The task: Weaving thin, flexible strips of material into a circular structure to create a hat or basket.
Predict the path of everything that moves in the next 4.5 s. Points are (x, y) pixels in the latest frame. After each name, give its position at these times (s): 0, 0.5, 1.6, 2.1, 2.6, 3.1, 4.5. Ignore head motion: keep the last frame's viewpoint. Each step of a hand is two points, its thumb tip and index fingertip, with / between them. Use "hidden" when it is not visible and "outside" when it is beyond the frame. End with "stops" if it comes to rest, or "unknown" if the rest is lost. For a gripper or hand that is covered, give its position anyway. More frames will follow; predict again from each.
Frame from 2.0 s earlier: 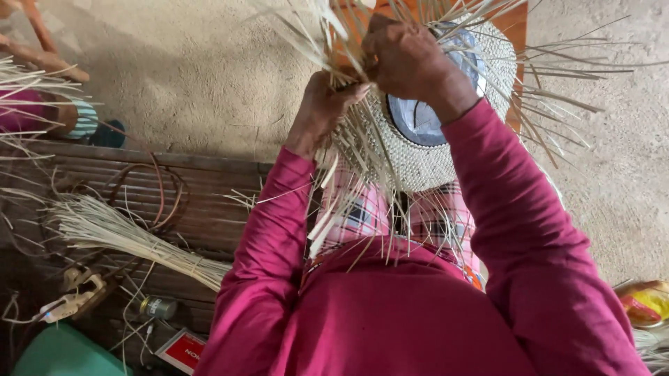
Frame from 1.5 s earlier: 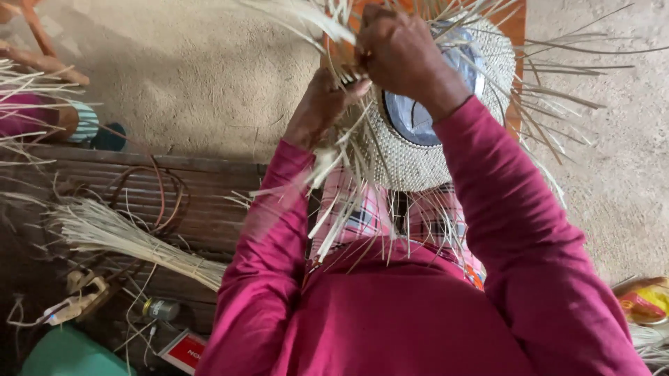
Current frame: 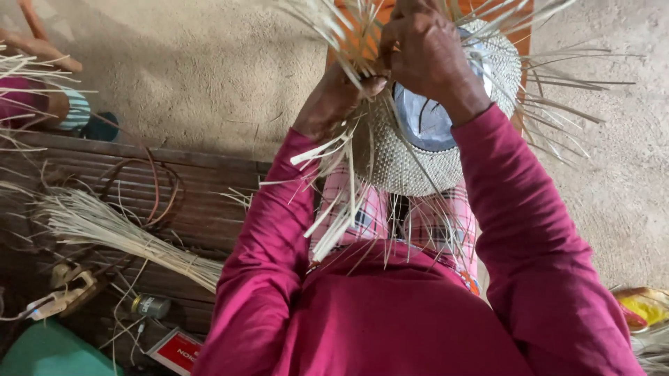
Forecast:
partly woven straw hat on a mold: (437, 104) (432, 108) (442, 111) (444, 98) (442, 100) (446, 102) (459, 109)
left hand: (384, 82)/(383, 49) (384, 77)/(379, 48) (388, 78)/(373, 54) (388, 71)/(356, 102) (382, 72)/(353, 91) (382, 101)/(355, 122) (402, 98)/(401, 97)
right hand: (382, 53)/(384, 58) (411, 57)/(407, 67) unknown

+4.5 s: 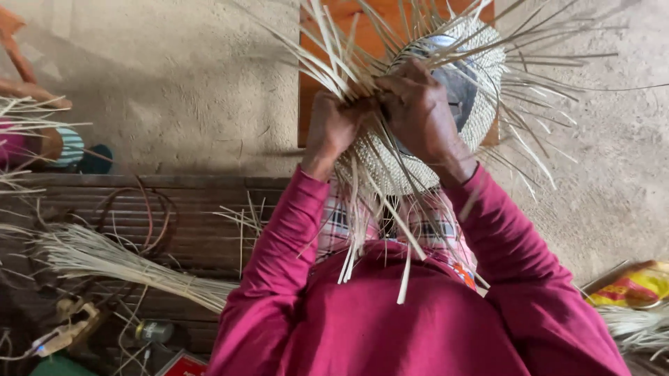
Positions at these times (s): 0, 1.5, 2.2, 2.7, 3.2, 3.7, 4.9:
partly woven straw hat on a mold: (431, 104) (415, 102) (407, 107) (401, 104) (402, 100) (415, 100) (409, 99)
left hand: (375, 98)/(375, 97) (359, 97)/(353, 95) (333, 158)/(313, 175) (321, 153)/(312, 171) (323, 161)/(329, 170) (338, 177)/(334, 167) (330, 151)/(336, 136)
right hand: (385, 82)/(376, 81) (309, 194)/(314, 196) (318, 202)/(320, 208) (316, 198)/(318, 207) (376, 125)/(353, 110) (318, 142)/(319, 149) (332, 116)/(333, 127)

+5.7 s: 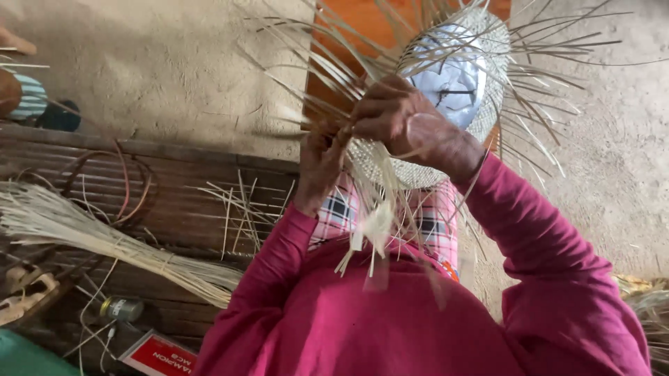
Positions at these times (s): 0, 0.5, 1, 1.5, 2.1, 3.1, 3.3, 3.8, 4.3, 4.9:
partly woven straw hat on a mold: (441, 96) (432, 101) (438, 100) (438, 99) (435, 100) (437, 100) (439, 99) (438, 102) (429, 102) (429, 103)
left hand: (349, 127)/(355, 139) (344, 136)/(348, 139) (353, 142)/(359, 126) (352, 127)/(356, 113) (356, 125)/(361, 117) (358, 120)/(367, 109) (362, 117)/(370, 113) (363, 115)/(359, 131) (364, 109)/(365, 103) (372, 105)/(377, 100)
right hand: (353, 138)/(357, 133) (349, 136)/(361, 131) (363, 108)/(367, 119) (359, 95)/(346, 99) (351, 113)/(375, 114) (363, 83)/(365, 91) (369, 92)/(364, 92) (361, 94)/(365, 99) (364, 81)/(365, 90) (367, 74)/(362, 83)

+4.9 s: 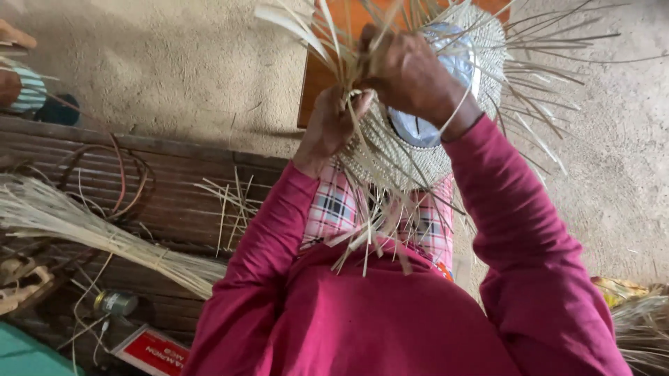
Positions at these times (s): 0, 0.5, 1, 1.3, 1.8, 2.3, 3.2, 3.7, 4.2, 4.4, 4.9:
partly woven straw hat on a mold: (429, 94) (424, 95) (425, 91) (429, 92) (430, 91) (441, 90) (478, 105) (445, 116) (420, 106) (364, 143) (364, 143)
tied bundle of pale straw strips: (107, 237) (107, 237) (107, 237) (107, 237) (107, 237) (107, 237) (107, 237) (107, 237) (107, 237) (107, 237) (138, 269)
left hand: (370, 96)/(375, 90) (370, 92)/(370, 90) (371, 85)/(374, 80) (372, 91)/(372, 98) (381, 86)/(364, 91) (359, 77)/(355, 94) (370, 102)/(356, 108) (348, 132)/(320, 148) (352, 141)/(359, 127) (295, 153)/(292, 134) (159, 260)/(139, 270)
right hand: (365, 64)/(360, 72) (372, 66)/(363, 81) (379, 64)/(379, 66) (372, 68)/(378, 72) (409, 124)/(391, 96) (402, 144)/(386, 148) (448, 198)/(431, 197) (637, 183)/(607, 170) (423, 159)/(413, 154) (479, 220)/(462, 166) (345, 318)/(330, 315)

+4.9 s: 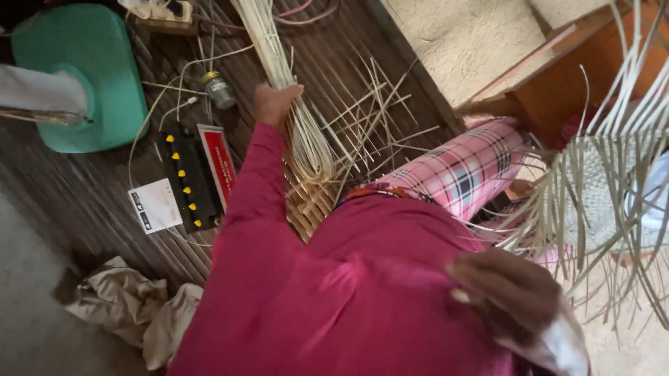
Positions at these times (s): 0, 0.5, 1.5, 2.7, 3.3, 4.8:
tied bundle of pale straw strips: (280, 81) (346, 74) (382, 76) (397, 73) (396, 70) (337, 44)
left hand: (295, 90)/(272, 82) (331, 32)/(340, 21) (363, 28)/(371, 15) (366, 29)/(380, 28) (365, 33)/(374, 23) (334, 50)/(327, 22)
right hand: (457, 293)/(452, 280) (450, 188)/(450, 173) (433, 199)/(439, 194) (452, 194)/(460, 185) (448, 196)/(458, 191) outside/(583, 371)

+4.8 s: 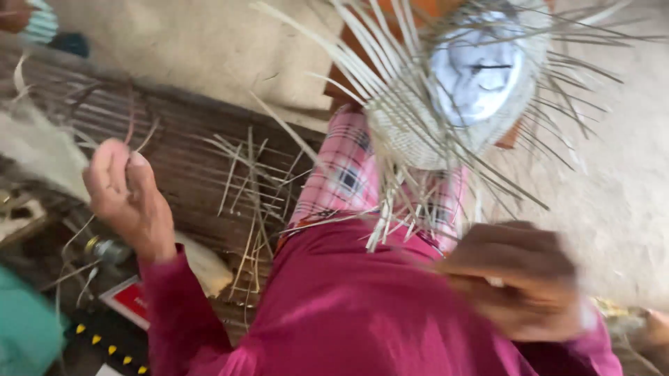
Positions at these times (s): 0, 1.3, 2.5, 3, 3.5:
single thin straw strip: (340, 217) hidden (490, 38) (527, 51) (399, 95)
left hand: (142, 169)/(116, 155) (360, 143)/(369, 139) (438, 43)/outside (354, 91)/(349, 104) (377, 119)/(379, 116)
right hand: (453, 281)/(447, 271) outside (614, 18)/outside unknown

